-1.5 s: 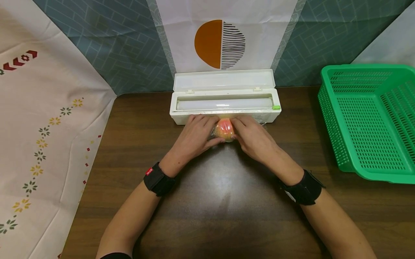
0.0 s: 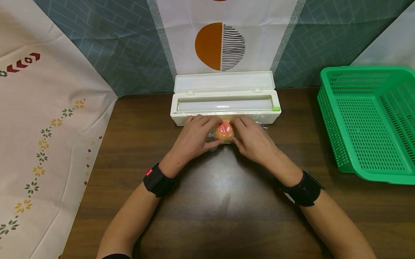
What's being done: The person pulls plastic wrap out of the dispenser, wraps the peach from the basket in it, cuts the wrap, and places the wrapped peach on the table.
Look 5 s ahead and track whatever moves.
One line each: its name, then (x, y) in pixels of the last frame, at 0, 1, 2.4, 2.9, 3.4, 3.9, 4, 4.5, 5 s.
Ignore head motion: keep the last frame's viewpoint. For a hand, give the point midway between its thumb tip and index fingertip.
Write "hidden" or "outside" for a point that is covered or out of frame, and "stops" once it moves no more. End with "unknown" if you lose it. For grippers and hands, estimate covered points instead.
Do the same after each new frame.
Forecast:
green cutter slider: (276, 109) (276, 108) (276, 109) (275, 109) (273, 110) (272, 110) (271, 110) (268, 110) (263, 110)
left hand: (220, 132) (221, 133) (179, 115) stops
right hand: (228, 131) (267, 105) (267, 109) (268, 110) (268, 109) (268, 110) (268, 110) (267, 110) (263, 108)

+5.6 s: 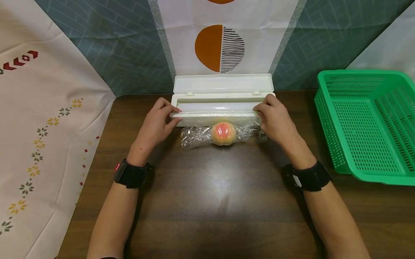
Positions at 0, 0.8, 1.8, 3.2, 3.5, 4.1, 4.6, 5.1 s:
right hand: (256, 110) (253, 110) (252, 111) (247, 110) (245, 110) (239, 110) (236, 110) (233, 111)

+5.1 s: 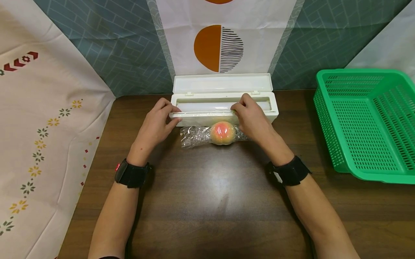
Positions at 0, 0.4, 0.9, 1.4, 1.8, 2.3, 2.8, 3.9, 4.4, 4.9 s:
right hand: (232, 110) (230, 111) (226, 110) (224, 111) (223, 111) (221, 111) (219, 111) (213, 112) (210, 113) (207, 111)

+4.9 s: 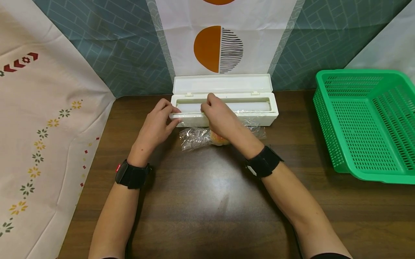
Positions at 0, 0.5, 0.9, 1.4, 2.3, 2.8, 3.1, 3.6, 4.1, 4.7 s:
right hand: (207, 112) (203, 113) (201, 113) (199, 114) (192, 112) (189, 113) (186, 113) (181, 111) (179, 110) (175, 110)

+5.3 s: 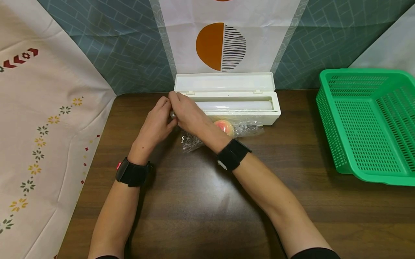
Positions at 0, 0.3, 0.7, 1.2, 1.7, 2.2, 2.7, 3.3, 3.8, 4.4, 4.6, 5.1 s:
yellow-pink peach: (224, 129) (224, 129) (224, 129) (221, 130) (217, 132) (216, 132) (216, 133) (219, 129) (222, 118) (219, 119) (219, 120) (211, 116)
clear plastic wrap sheet: (196, 142) (196, 142) (196, 142) (196, 142) (208, 133) (207, 134) (207, 134) (206, 127) (219, 111) (217, 113) (216, 114) (212, 118)
left hand: (173, 112) (173, 112) (175, 113) (181, 113) (182, 113) (182, 115) (183, 116) (165, 95) (184, 110) (212, 124) (212, 123) (201, 120)
right hand: (172, 106) (170, 105) (173, 109) (199, 125) (214, 129) (218, 133) (219, 135) (218, 132) (224, 117) (221, 119) (220, 119) (231, 105)

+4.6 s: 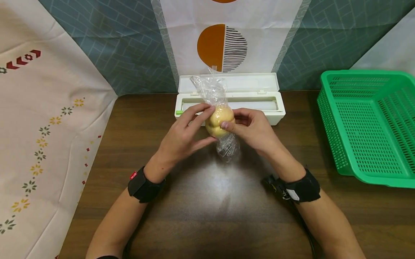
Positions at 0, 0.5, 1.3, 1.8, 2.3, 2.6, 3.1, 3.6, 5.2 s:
yellow-pink peach: (220, 121) (212, 118) (218, 126) (220, 130) (221, 132) (222, 133) (223, 136) (225, 138) (215, 138)
clear plastic wrap sheet: (219, 117) (215, 121) (223, 130) (223, 130) (220, 124) (219, 123) (218, 124) (221, 125) (224, 129)
left hand: (213, 124) (202, 121) (208, 133) (210, 137) (212, 138) (213, 140) (214, 142) (215, 145) (205, 137)
right hand: (221, 120) (232, 107) (221, 134) (223, 132) (227, 129) (227, 128) (219, 129) (218, 130) (233, 127)

